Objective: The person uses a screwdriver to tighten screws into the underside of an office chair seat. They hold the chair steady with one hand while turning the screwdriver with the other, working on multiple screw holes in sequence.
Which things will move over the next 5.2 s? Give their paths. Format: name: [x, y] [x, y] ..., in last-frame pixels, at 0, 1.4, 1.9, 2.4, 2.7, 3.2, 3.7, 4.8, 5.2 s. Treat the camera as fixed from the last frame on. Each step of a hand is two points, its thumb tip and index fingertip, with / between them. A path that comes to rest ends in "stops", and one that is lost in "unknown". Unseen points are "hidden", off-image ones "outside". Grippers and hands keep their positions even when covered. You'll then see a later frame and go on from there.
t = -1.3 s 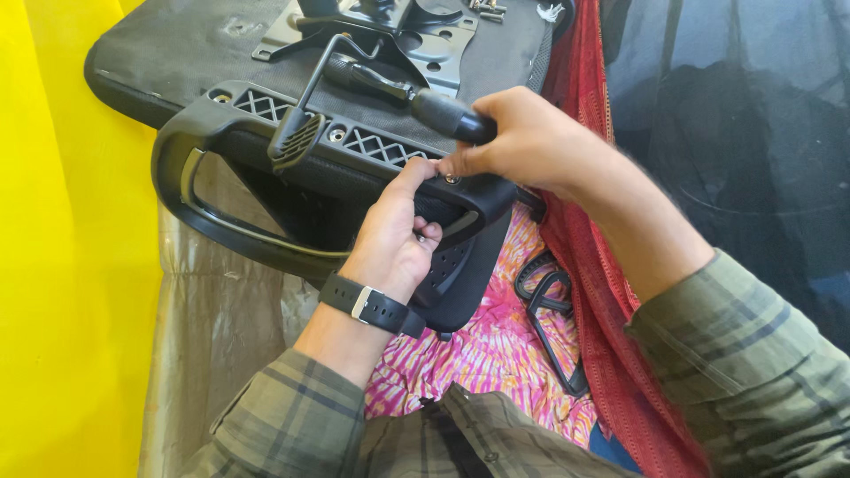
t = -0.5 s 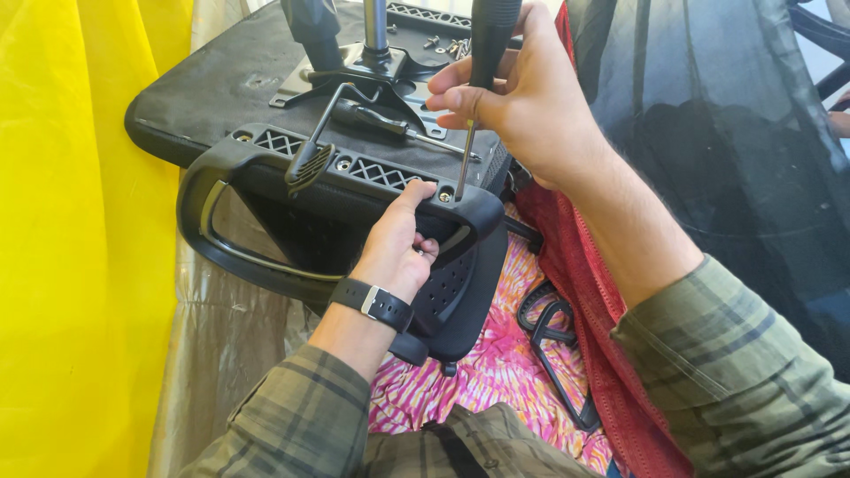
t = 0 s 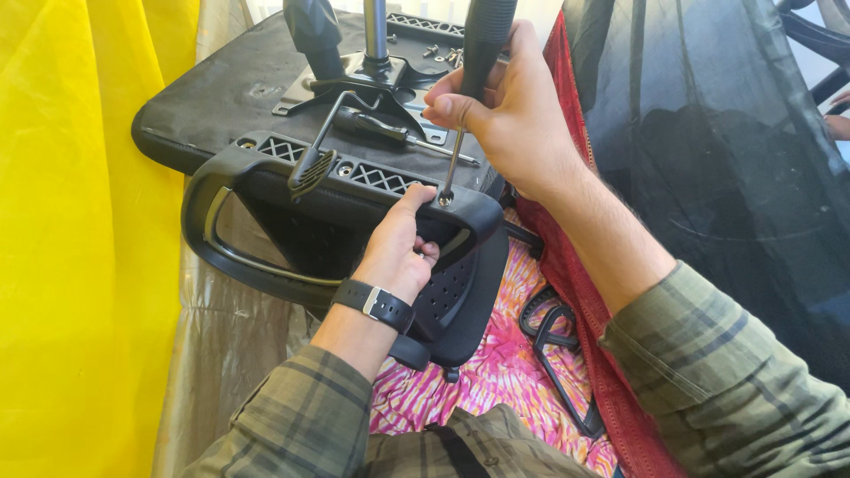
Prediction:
large black-handled screwdriver: [474, 77] [460, 82] [470, 85] [483, 89] [489, 94] [484, 77] [470, 84] [484, 72] [485, 75]
right hand: [436, 100]/[474, 50] [451, 142]/[442, 82] [432, 146]/[447, 58] [444, 123]/[439, 116] [422, 152]/[460, 144] [478, 90]/[447, 107] [430, 126]/[444, 101] [457, 116]/[443, 108] [460, 157]/[447, 113]

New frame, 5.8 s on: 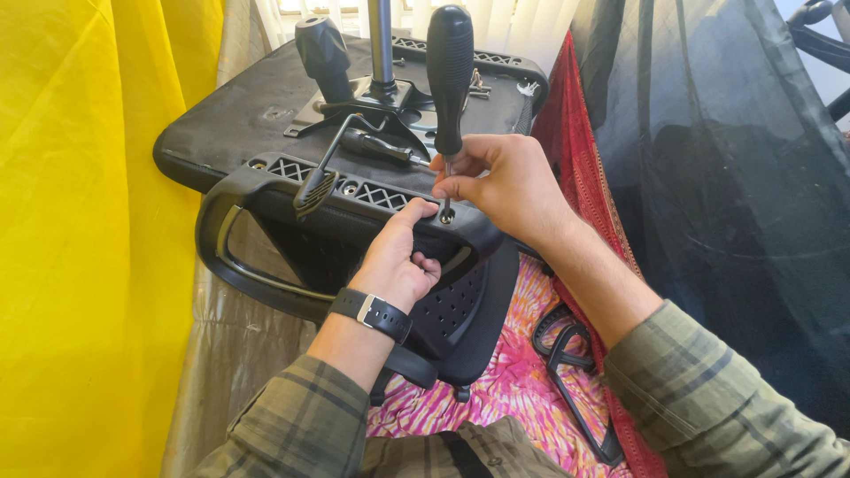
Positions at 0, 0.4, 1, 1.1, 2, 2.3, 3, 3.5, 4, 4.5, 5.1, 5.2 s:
large black-handled screwdriver: [449, 104] [446, 102] [488, 103] [484, 103] [477, 106] [459, 97] [506, 128] [494, 96] [496, 101] stops
right hand: [442, 185]/[441, 165] [435, 186]/[455, 183] [450, 194]/[450, 190] [452, 194]/[448, 192] [444, 207]/[449, 202] [444, 205]/[448, 200] [433, 201]/[457, 205] [450, 141]/[486, 114] [482, 110]/[478, 118] [470, 120]/[468, 113] [450, 134]/[471, 107] [449, 138]/[472, 98]

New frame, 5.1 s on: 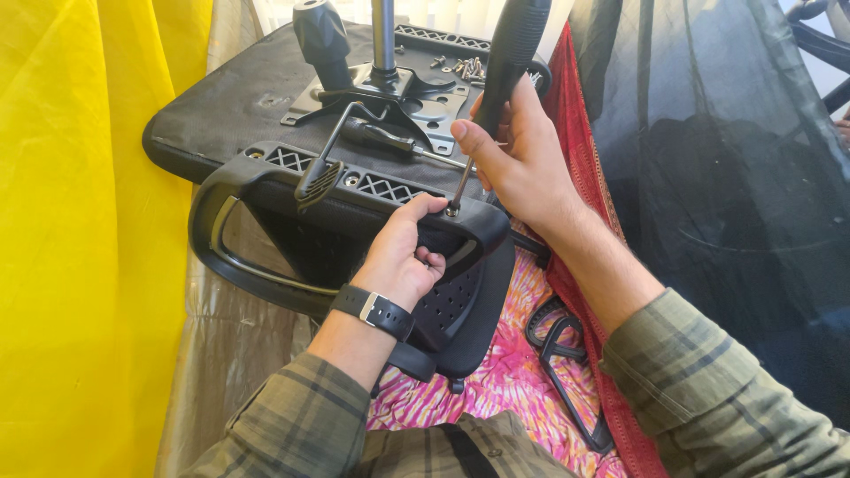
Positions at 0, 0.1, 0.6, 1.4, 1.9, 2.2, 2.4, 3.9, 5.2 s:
large black-handled screwdriver: [495, 96] [499, 94] [478, 90] [485, 85] [494, 95] [495, 93] [494, 97] [494, 97] [484, 106]
left hand: [440, 199]/[424, 211] [440, 199]/[423, 211] [440, 201]/[424, 215] [442, 200]/[425, 215] [444, 201]/[426, 214] [442, 200]/[426, 215] [440, 200]/[423, 215] [442, 217]/[436, 220] [444, 205]/[444, 222]
right hand: [455, 125]/[477, 97] [455, 129]/[478, 88] [460, 121]/[446, 105] [489, 96]/[455, 100] [450, 136]/[465, 115] [452, 123]/[461, 93] [464, 124]/[449, 95] [468, 122]/[469, 104] [437, 146]/[457, 123]

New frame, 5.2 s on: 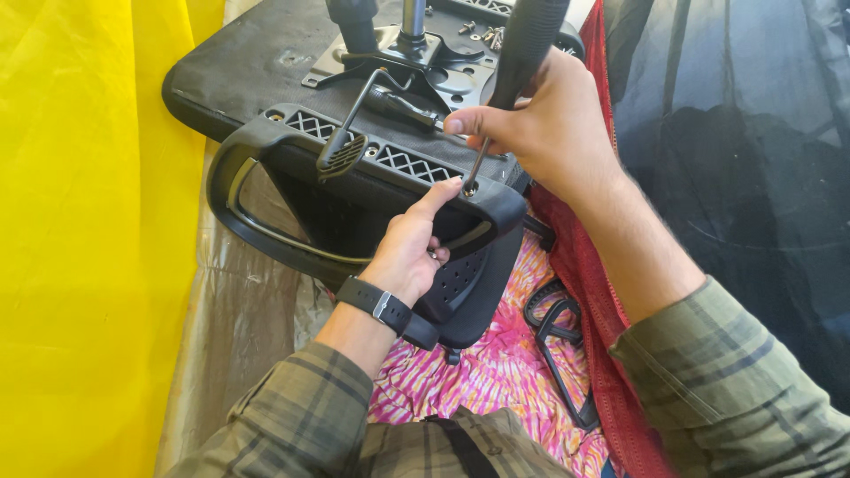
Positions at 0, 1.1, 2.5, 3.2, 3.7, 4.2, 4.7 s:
large black-handled screwdriver: [510, 80] [482, 73] [496, 70] [491, 74] [512, 78] [493, 73] [466, 76]
right hand: [455, 121]/[477, 97] [439, 119]/[478, 79] [461, 124]/[468, 84] [468, 118]/[469, 98] [497, 121]/[475, 102] [460, 125]/[472, 76] [457, 124]/[485, 107]

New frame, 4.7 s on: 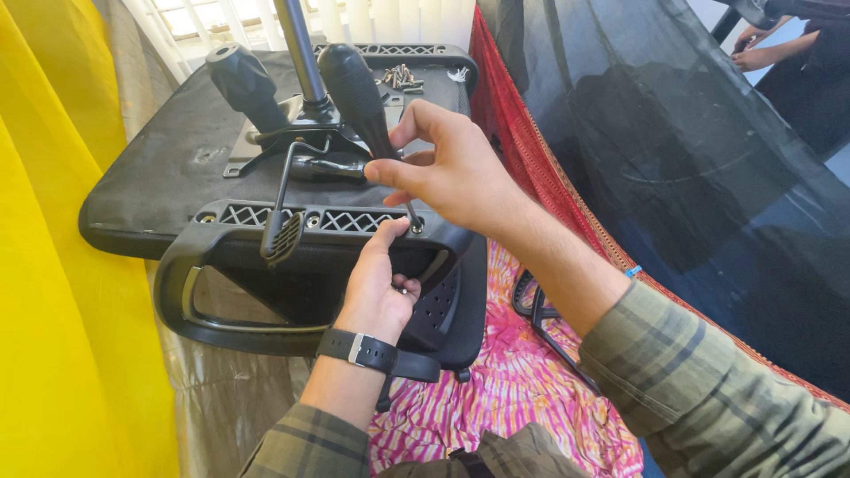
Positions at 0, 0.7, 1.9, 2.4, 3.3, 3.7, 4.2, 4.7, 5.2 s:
large black-handled screwdriver: [372, 127] [381, 115] [364, 118] [346, 116] [362, 114] [371, 110] [389, 113] [397, 102] [411, 110]
handful of spare screws: [402, 289] [389, 288] [377, 287] [377, 285] [375, 280] [381, 271] [380, 277] [395, 279] [393, 277]
left hand: [402, 220]/[395, 232] [390, 219]/[383, 233] [358, 225]/[372, 241] [358, 220]/[372, 237] [378, 215]/[377, 223] [379, 207]/[379, 215] [375, 210]/[372, 218] [388, 210]/[379, 226] [389, 208]/[382, 226]
right hand: [377, 171]/[399, 148] [372, 161]/[380, 144] [362, 165]/[382, 130] [366, 161]/[361, 135] [357, 141]/[353, 138] [358, 142]/[392, 132] [372, 142]/[377, 139] [372, 162]/[380, 143] [383, 132]/[390, 108]

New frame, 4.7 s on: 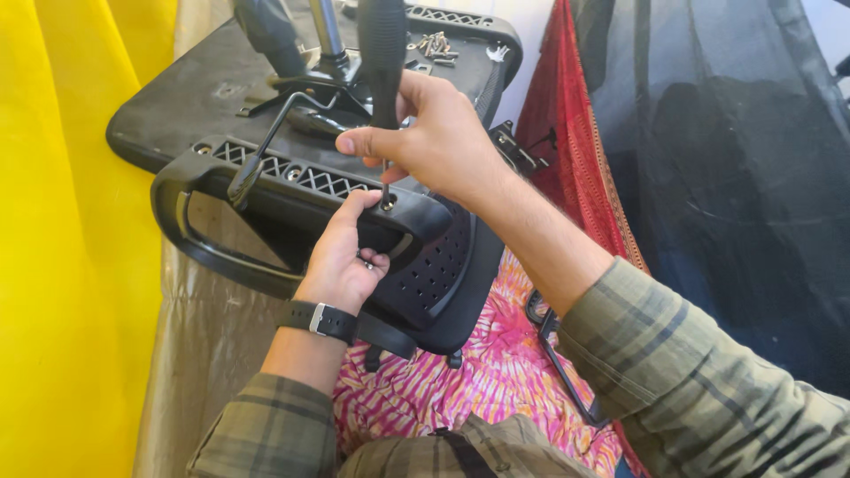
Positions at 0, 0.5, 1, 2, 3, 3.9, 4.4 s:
large black-handled screwdriver: [384, 80] [397, 91] [388, 76] [371, 81] [365, 80] [371, 78] [381, 76]
handful of spare screws: [368, 264] [366, 262] [368, 260] [370, 262] [373, 262] [352, 275] hidden
left hand: [375, 192]/[364, 206] [374, 191]/[367, 207] [378, 189]/[373, 206] [378, 189]/[370, 208] [375, 189]/[369, 203] [366, 192]/[372, 223] [367, 190]/[373, 244]
right hand: [343, 142]/[361, 121] [357, 111]/[376, 85] [352, 101]/[367, 97] [349, 120]/[345, 104] [368, 136]/[348, 119] [359, 123]/[360, 112] [352, 128]/[366, 88]

